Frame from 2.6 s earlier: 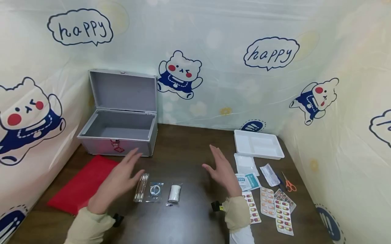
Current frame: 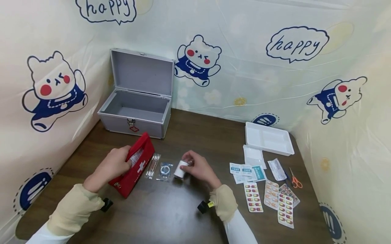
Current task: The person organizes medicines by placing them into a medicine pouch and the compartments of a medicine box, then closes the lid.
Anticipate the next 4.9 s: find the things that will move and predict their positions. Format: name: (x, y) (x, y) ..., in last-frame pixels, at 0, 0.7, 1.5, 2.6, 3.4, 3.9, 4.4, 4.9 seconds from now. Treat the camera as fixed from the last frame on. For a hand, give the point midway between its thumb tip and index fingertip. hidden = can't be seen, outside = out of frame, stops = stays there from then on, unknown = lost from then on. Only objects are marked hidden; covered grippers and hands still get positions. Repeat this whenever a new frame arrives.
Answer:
white gauze roll: (181, 169) (145, 148) (144, 155) hidden hidden hidden hidden hidden
tape roll in clear wrapper: (165, 170) (165, 170) (165, 170) hidden (164, 169) (167, 170) (169, 168) (169, 162)
left hand: (125, 158) (128, 162) (125, 161) (125, 161) (119, 159) (120, 160) (119, 162) (119, 164)
right hand: (175, 164) (143, 143) (138, 151) (137, 160) (157, 163) (159, 170) (162, 169) (161, 162)

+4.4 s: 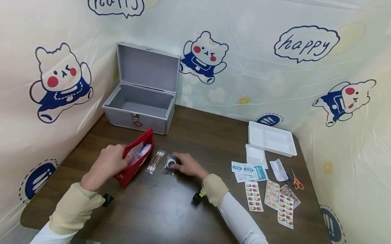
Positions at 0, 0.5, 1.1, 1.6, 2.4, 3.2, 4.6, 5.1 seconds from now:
tape roll in clear wrapper: (172, 164) (172, 158) (164, 147) (155, 141) (142, 147) hidden hidden hidden
left hand: (123, 157) (123, 158) (122, 161) (122, 161) (121, 161) (119, 161) (117, 166) (117, 167)
right hand: (165, 165) (164, 158) (157, 148) (149, 142) (135, 145) (134, 149) (150, 160) (152, 162)

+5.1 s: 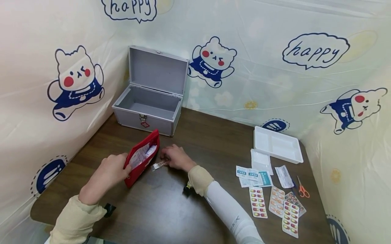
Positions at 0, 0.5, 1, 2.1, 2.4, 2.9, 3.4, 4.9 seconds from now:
packet of cotton swabs: (161, 163) (164, 161) (172, 154) (163, 143) (158, 144) (149, 149) (142, 157) hidden
right hand: (158, 162) (162, 161) (170, 157) (160, 145) (155, 143) (147, 145) (142, 150) (124, 175)

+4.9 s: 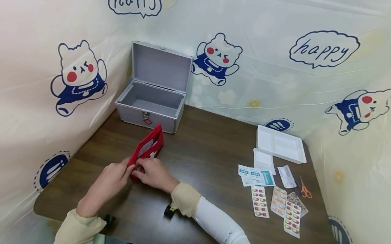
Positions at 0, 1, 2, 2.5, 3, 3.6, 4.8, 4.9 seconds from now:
red first aid pouch: (146, 152) (142, 158) (139, 159) (139, 157) (150, 125) (158, 99) (156, 102) (156, 103)
left hand: (128, 167) (122, 168) (114, 168) (113, 162) (121, 118) (131, 86) (142, 100) (142, 100)
right hand: (127, 173) (143, 154) (153, 141) (158, 142) (172, 123) (172, 99) (159, 110) (159, 110)

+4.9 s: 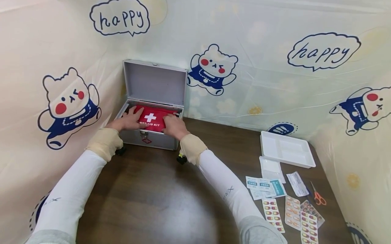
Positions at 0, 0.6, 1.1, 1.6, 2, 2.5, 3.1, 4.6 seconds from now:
red first aid pouch: (153, 119) (153, 126) (156, 126) stops
white compartment tray: (287, 149) (287, 149) (287, 149) (287, 149) (288, 148) (286, 148) (275, 143) (218, 160)
left hand: (138, 117) (139, 116) (171, 134) (218, 151) (243, 144) (259, 146) (248, 144) (185, 158)
right hand: (156, 126) (161, 125) (188, 134) (260, 143) (300, 147) (307, 155) (295, 149) (238, 170)

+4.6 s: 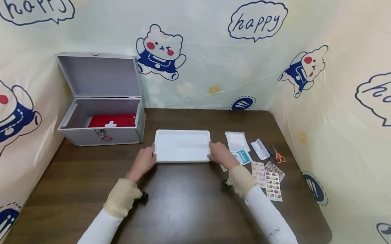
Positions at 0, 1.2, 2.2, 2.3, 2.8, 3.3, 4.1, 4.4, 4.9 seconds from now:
white compartment tray: (183, 146) (181, 170) stops
blister pack of red-yellow capsules: (240, 183) (240, 183) (240, 179) (240, 178) (234, 172) (219, 170) (195, 172) (191, 175) (190, 178)
left hand: (148, 149) (142, 178) stops
right hand: (203, 151) (235, 172) (234, 175) (235, 174) (231, 167) (215, 165) (190, 169) (184, 172) (184, 175)

